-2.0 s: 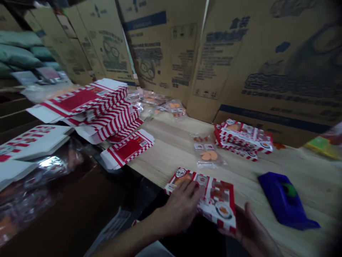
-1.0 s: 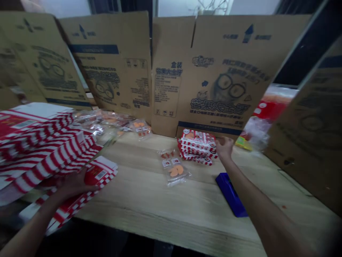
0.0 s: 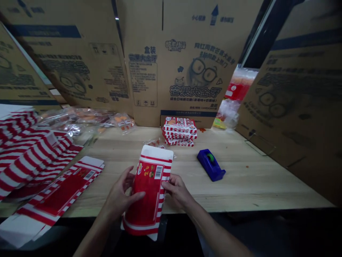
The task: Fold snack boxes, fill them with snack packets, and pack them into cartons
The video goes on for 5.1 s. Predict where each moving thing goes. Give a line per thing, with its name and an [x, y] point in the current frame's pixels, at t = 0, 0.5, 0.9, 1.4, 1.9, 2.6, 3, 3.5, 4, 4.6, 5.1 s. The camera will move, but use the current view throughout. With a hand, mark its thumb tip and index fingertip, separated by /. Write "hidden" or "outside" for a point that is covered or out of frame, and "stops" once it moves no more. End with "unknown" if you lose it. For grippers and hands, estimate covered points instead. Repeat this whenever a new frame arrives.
red and white striped snack box: [148, 191] [156, 196] [160, 199] [163, 229] [158, 243] [149, 247] [148, 245] [148, 244] [163, 239] [168, 231] [157, 218]
left hand: [145, 189]/[135, 168] [146, 197]/[146, 200] [148, 217]/[151, 214] [149, 205]/[144, 188] [145, 207]/[146, 205] [145, 207]/[146, 210] [146, 206]/[148, 207] [147, 212]/[148, 210] [151, 209]/[147, 205] [156, 207]/[152, 202] [154, 183]/[152, 182]
right hand: [161, 183]/[157, 180] [169, 183]/[166, 179] [173, 188]/[169, 184] [178, 202]/[178, 188] [174, 202]/[170, 198] [171, 205]/[170, 205] [168, 205]/[170, 202] [171, 207]/[171, 207] [212, 176]/[210, 176] [221, 167]/[223, 169] [226, 178]/[229, 182]

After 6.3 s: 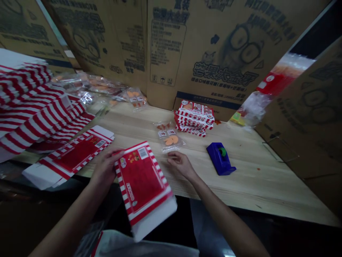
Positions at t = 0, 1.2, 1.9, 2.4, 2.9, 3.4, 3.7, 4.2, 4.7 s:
red and white striped snack box: [143, 186] [129, 176] [132, 172] [139, 172] [145, 174] [163, 182] [163, 210] [163, 223] [163, 226]
clear snack packet: [169, 136] [175, 159] [185, 176] [176, 173] hidden hidden hidden hidden hidden
left hand: [127, 154]/[125, 153] [127, 188]/[142, 172] [144, 186]/[146, 157] [149, 193]/[155, 160] [157, 189]/[158, 159] [164, 187]/[149, 157] [154, 193]/[151, 170] [156, 199]/[156, 193] [157, 188]/[153, 178]
right hand: [168, 161]/[167, 157] [167, 153]/[167, 151] [177, 155]/[169, 151] [183, 159]/[180, 157] [165, 177]/[169, 164] [178, 178]/[186, 178] [183, 186]/[186, 175] [178, 195]/[179, 196] [178, 192]/[176, 188]

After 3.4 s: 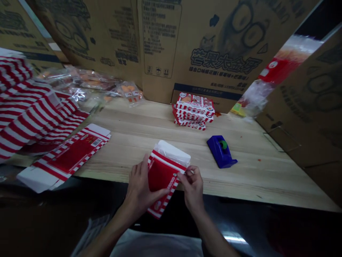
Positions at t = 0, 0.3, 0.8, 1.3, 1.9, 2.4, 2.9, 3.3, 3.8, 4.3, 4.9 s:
red and white striped snack box: [163, 178] [165, 206] [165, 218] [165, 221] [164, 222] [164, 217] [166, 215] [165, 218] [167, 221] [169, 217] [171, 210]
left hand: [165, 184]/[148, 154] [154, 190]/[151, 167] [157, 196]/[157, 190] [157, 185]/[152, 175] [156, 185]/[158, 185] [157, 181]/[157, 186] [157, 181]/[158, 184] [161, 186]/[160, 187] [164, 188]/[164, 191] [167, 184]/[164, 182] [170, 186]/[164, 186]
right hand: [178, 175]/[186, 174] [184, 182]/[186, 170] [179, 190]/[180, 191] [179, 188]/[177, 184] [178, 186]/[176, 183] [180, 181]/[181, 186] [178, 181]/[183, 184] [181, 185]/[182, 187] [185, 191]/[182, 194] [234, 157]/[233, 159] [240, 165]/[239, 169]

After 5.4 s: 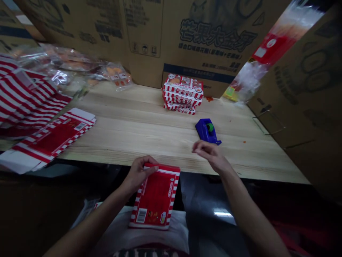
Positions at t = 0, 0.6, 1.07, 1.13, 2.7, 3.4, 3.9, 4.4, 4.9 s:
red and white striped snack box: [157, 197] [159, 200] [137, 166] [137, 148] [185, 79] stops
red and white striped snack box: [53, 138] [53, 138] [53, 138] [53, 138] [50, 128] [134, 139] [145, 140] [135, 166] [139, 176]
left hand: [159, 168]/[156, 168] [160, 173]/[158, 174] [124, 152]/[123, 141] [118, 145]/[114, 131] [67, 133]/[51, 111] [127, 143]/[120, 120] [126, 152]/[129, 152] [124, 142]/[129, 142] [131, 156]/[132, 140]
right hand: [197, 152]/[200, 155] [163, 178]/[162, 172] [178, 134]/[179, 139] [182, 132]/[180, 139] [185, 103]/[189, 99] [147, 143]/[147, 137] [156, 138]/[158, 135] [151, 154]/[150, 151] [159, 158]/[162, 146]

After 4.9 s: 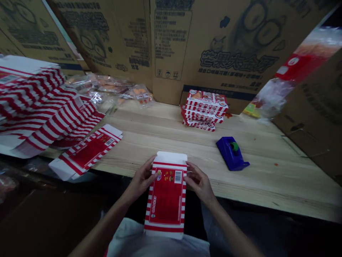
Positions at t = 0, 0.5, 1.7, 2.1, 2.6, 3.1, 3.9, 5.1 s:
red and white striped snack box: [167, 195] [168, 203] [171, 211] [170, 209] [170, 213] [171, 213] [175, 209] [150, 207]
left hand: [159, 173]/[158, 156] [159, 174]/[161, 176] [164, 176]/[160, 185] [165, 171]/[152, 180] [161, 183]/[164, 182] [163, 180]/[163, 185] [170, 185]/[167, 181] [173, 171]/[172, 170]
right hand: [185, 177]/[186, 163] [186, 178]/[185, 180] [184, 183]/[181, 179] [177, 179]/[174, 179] [180, 188]/[173, 181] [182, 183]/[179, 184] [256, 161]/[253, 161] [234, 172]/[235, 175]

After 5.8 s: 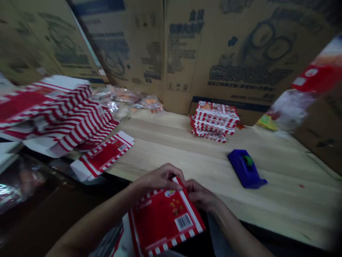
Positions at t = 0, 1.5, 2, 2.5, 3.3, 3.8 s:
red and white striped snack box: [163, 218] hidden hidden [151, 168] [157, 169] [158, 171]
clear snack packet: [152, 105] [153, 105] [159, 108] [167, 115] [200, 183] [197, 174]
right hand: [185, 199]/[177, 193] [146, 115]/[148, 112] [149, 111]/[151, 105] [169, 117]/[164, 107] [185, 169]/[180, 163] [213, 176]/[216, 166]

